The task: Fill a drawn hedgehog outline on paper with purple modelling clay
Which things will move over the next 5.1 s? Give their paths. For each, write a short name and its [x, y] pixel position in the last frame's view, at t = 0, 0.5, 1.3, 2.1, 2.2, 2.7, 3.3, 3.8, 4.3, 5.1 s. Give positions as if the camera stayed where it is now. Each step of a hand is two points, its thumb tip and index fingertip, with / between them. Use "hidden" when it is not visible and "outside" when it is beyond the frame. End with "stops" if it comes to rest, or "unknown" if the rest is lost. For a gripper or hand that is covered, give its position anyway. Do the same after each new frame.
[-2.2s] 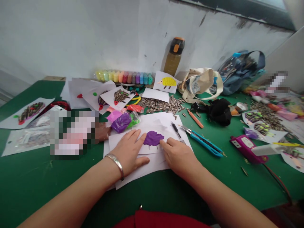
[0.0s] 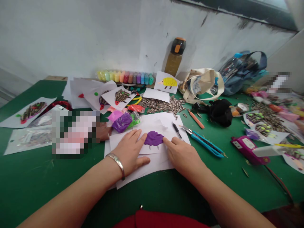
right hand: [170, 148]/[164, 139] [169, 146]/[161, 142] [170, 147]/[161, 146] [169, 147]/[162, 144] [170, 146]/[162, 143] [164, 153]/[153, 144] [162, 153]/[154, 146] [152, 150]/[151, 139] [157, 147]/[157, 135] [153, 148]/[153, 136]

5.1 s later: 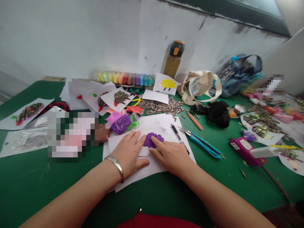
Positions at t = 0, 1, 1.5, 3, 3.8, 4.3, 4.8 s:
right hand: [152, 150]/[152, 138] [160, 146]/[159, 135] [156, 147]/[158, 135] [155, 144]/[155, 135] stops

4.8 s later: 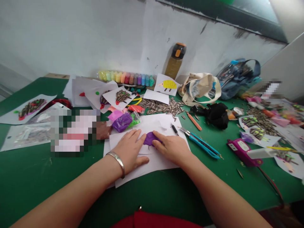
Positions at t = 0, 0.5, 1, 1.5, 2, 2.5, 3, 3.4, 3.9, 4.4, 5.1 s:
right hand: [154, 141]/[154, 132] [154, 142]/[154, 132] [152, 144]/[152, 134] [155, 145]/[153, 135] [155, 142]/[154, 133] [155, 142]/[154, 132] [157, 141]/[156, 130] [156, 143]/[157, 134] [161, 144]/[160, 137] [157, 148]/[156, 139] [161, 146]/[160, 139]

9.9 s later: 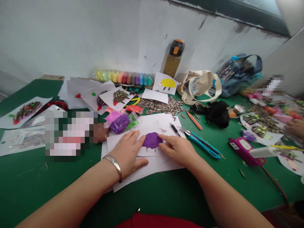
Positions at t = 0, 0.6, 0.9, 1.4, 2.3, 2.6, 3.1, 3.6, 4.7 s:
right hand: [161, 143]/[158, 134] [162, 146]/[160, 136] [163, 148]/[160, 138] [151, 161]/[148, 144] [160, 156]/[160, 141] [158, 156]/[156, 145] [162, 149]/[161, 139] [159, 150]/[158, 136] [158, 149]/[159, 137]

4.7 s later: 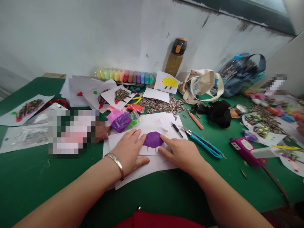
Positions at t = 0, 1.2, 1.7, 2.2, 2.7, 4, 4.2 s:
flattened purple modelling clay: [153, 139] [151, 140] [151, 139] [150, 138] [150, 138] [147, 138] [147, 138]
left hand: [147, 159]/[145, 136] [147, 157]/[144, 135] [144, 157]/[143, 135] [144, 158]/[144, 136] [144, 158]/[144, 136] [138, 155]/[141, 133] [139, 153]/[141, 133]
right hand: [160, 148]/[160, 136] [154, 150]/[153, 135] [148, 148]/[147, 136] [145, 147]/[145, 136] [147, 145]/[145, 136] [143, 157]/[139, 141] [145, 154]/[141, 140]

